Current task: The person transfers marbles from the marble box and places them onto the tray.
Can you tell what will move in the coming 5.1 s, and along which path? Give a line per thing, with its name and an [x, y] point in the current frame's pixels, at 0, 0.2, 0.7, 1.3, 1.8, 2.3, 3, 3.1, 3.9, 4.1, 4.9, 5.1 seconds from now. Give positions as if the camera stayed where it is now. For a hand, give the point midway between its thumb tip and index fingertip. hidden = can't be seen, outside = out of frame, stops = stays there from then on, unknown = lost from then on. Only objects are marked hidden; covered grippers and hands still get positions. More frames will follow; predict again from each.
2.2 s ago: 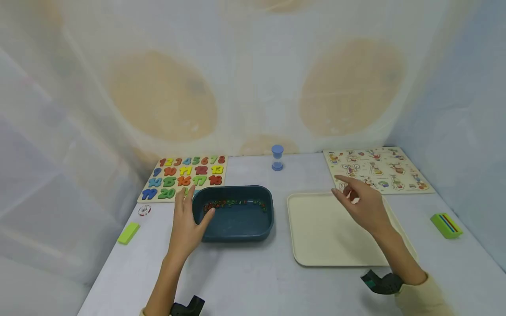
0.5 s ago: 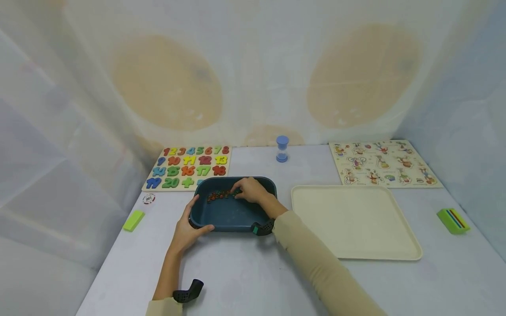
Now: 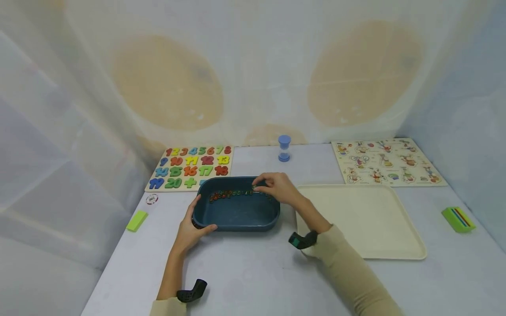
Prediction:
green glass marble: [254, 188] [299, 192] [306, 218] [316, 251] stops
orange-green glass marble: hidden hidden hidden hidden [229, 195] [287, 187] hidden hidden [321, 248] stops
green glass marble: hidden hidden hidden hidden hidden hidden hidden hidden hidden [233, 191] [326, 197] [335, 203]
right hand: [256, 188] [299, 192] [318, 196] [231, 190] [229, 196] [287, 188] [290, 184] [268, 181] [233, 192] [233, 193] [327, 198] [335, 204]

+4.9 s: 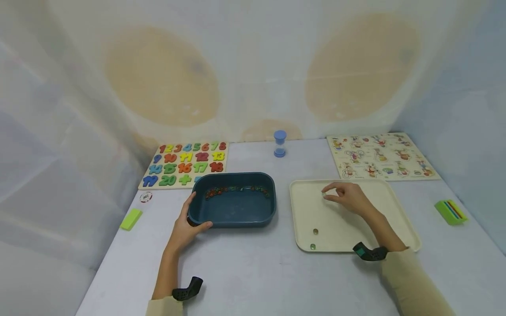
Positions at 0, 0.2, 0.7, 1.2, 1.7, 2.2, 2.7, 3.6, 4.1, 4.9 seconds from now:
green glass marble: [323, 194] [332, 199] [324, 220] [316, 243] stops
dark green glass marble: hidden hidden hidden hidden [229, 190] [288, 178] [322, 197] [300, 241] stops
red glass marble: hidden hidden hidden hidden hidden hidden hidden hidden [229, 188] [263, 199]
right hand: [323, 194] [331, 199] [268, 176] [228, 186] [230, 190] [289, 179] [321, 196] [234, 185] [236, 185] [323, 196]

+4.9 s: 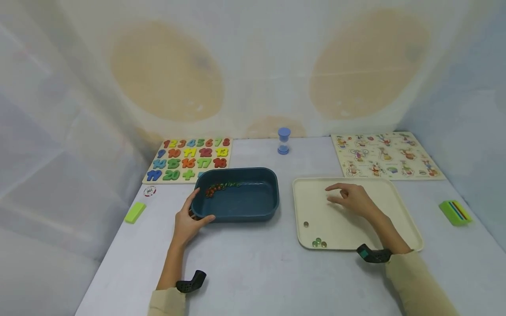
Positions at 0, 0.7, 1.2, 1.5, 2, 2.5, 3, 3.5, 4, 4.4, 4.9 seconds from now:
red glass marble: [269, 206] [302, 233] stops
green glass marble: hidden hidden [241, 181] [297, 177] [303, 203] [308, 228] stops
green glass marble: hidden hidden hidden hidden hidden hidden [234, 182] [267, 168] [339, 197] [333, 200] [320, 207]
right hand: [326, 194] [240, 183] [243, 182] [297, 179] [331, 194] [244, 178] [235, 185] [266, 171] [338, 198] [288, 174] [228, 178]

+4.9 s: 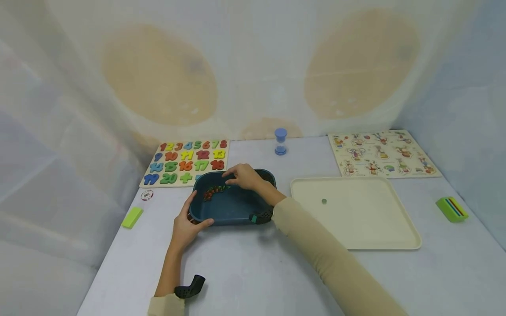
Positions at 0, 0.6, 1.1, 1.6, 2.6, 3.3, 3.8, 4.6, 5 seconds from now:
green glass marble: hidden [231, 180] [331, 194] hidden hidden [318, 233] stops
orange glass marble: hidden hidden hidden hidden [222, 186] [327, 200] [325, 208] [321, 228] [321, 228]
green glass marble: hidden hidden hidden hidden hidden hidden hidden [225, 186] [248, 178]
right hand: [225, 180] [234, 182] [330, 193] [285, 180] [225, 187] [327, 200] [277, 176] [226, 188] [255, 178]

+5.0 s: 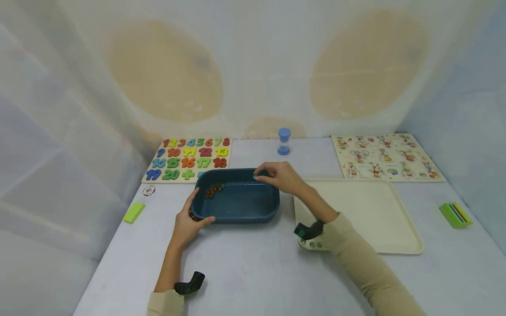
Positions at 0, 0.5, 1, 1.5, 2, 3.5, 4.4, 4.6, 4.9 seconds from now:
green glass marble: [255, 176] [339, 205] [318, 234] stops
red glass marble: hidden hidden hidden hidden [210, 192] [318, 208] stops
orange glass marble: hidden hidden hidden hidden hidden hidden [206, 194] [208, 194] [242, 178]
right hand: [258, 177] [340, 204] [288, 177] [221, 181] [213, 192] [285, 178] [211, 193] [213, 193] [248, 179]

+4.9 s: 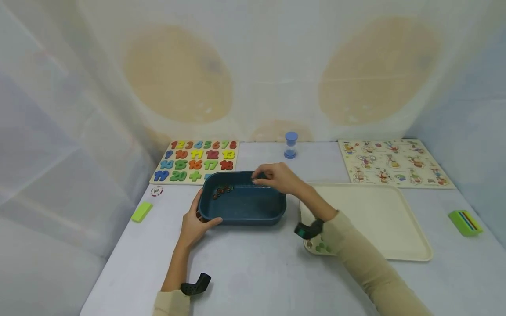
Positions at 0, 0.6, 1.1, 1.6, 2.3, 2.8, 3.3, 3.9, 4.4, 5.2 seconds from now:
orange glass marble: [253, 180] [343, 204] [337, 212] [337, 212] [337, 212] [337, 212] hidden hidden hidden hidden
green glass marble: hidden hidden hidden [234, 188] [316, 190] [329, 200] [343, 211] stops
orange glass marble: hidden hidden hidden hidden hidden hidden hidden hidden [232, 189] [348, 203]
right hand: [255, 182] [340, 204] [260, 175] [234, 188] [313, 192] [333, 198] [247, 179] [232, 189] [235, 192] [349, 204]

